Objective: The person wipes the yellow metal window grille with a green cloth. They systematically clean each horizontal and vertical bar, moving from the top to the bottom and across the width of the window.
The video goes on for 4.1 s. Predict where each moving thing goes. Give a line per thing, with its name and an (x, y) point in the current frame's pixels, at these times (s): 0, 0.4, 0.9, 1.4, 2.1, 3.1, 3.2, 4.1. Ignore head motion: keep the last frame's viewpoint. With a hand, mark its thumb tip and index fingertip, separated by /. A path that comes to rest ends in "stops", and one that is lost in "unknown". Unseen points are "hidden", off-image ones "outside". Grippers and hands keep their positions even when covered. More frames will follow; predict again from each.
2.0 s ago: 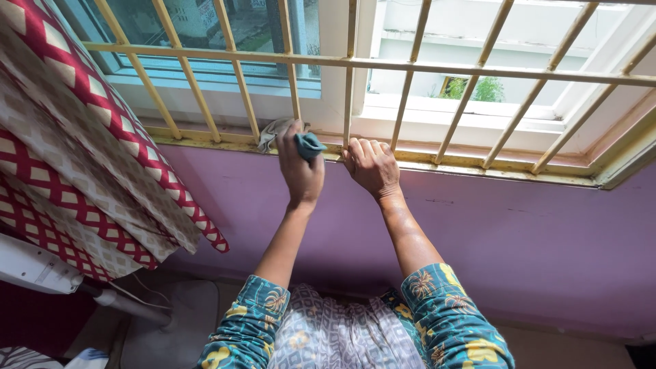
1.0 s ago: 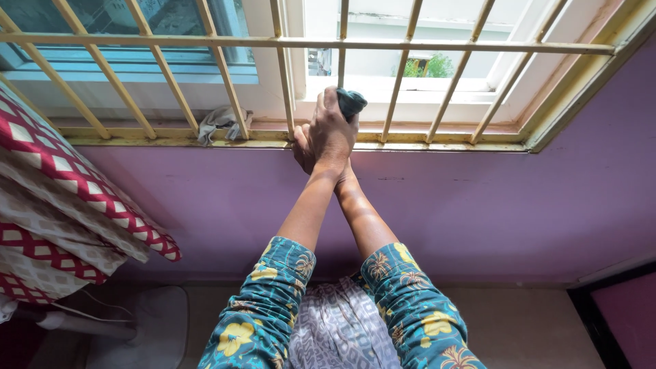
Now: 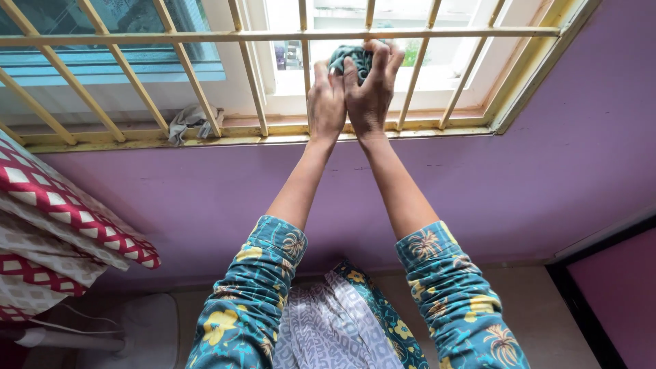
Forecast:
green cloth: (352, 60) (355, 102) (413, 56) (421, 65) (479, 50) (435, 125) (436, 137) outside
left hand: (338, 65)/(334, 67) (342, 109)/(340, 97) (354, 112)/(346, 104) (357, 112)/(348, 110) (355, 113)/(347, 111) (355, 136)/(343, 144) (356, 146)/(345, 154) outside
right hand: (355, 60)/(368, 49) (348, 113)/(354, 100) (409, 61)/(426, 53) (431, 71)/(438, 60) (490, 49)/(505, 44) (447, 125)/(451, 117) (447, 138)/(451, 130) outside

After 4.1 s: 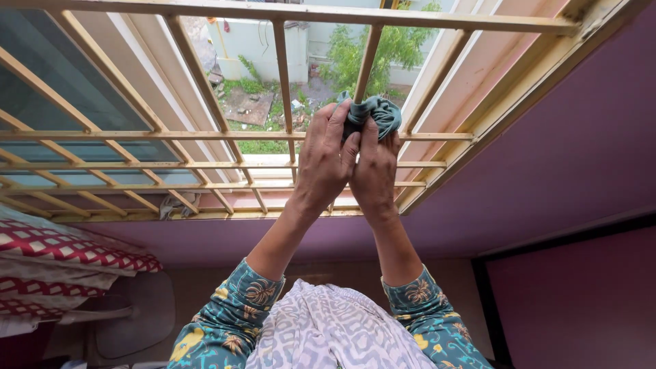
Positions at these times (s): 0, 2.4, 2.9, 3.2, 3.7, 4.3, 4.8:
green cloth: (372, 115) (199, 93) (186, 115) (257, 118) (224, 131) (441, 133) (343, 157)
right hand: (347, 137)/(365, 113) (178, 84)/(192, 93) (180, 116)/(179, 103) (246, 122)/(254, 116) (229, 150)/(236, 142) (440, 137)/(458, 137) (344, 167)/(353, 153)

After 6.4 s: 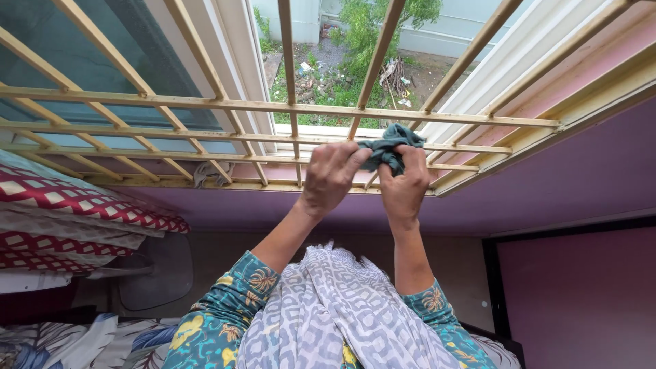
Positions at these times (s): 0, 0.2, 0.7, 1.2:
green cloth: (391, 148) (328, 138) (304, 133) (220, 115)
left hand: (358, 160)/(367, 147) (295, 142)/(300, 131) (264, 145)/(269, 131) (191, 109)/(192, 101)
right hand: (384, 160)/(395, 149) (329, 148)/(339, 132) (304, 143)/(313, 131) (231, 122)/(233, 110)

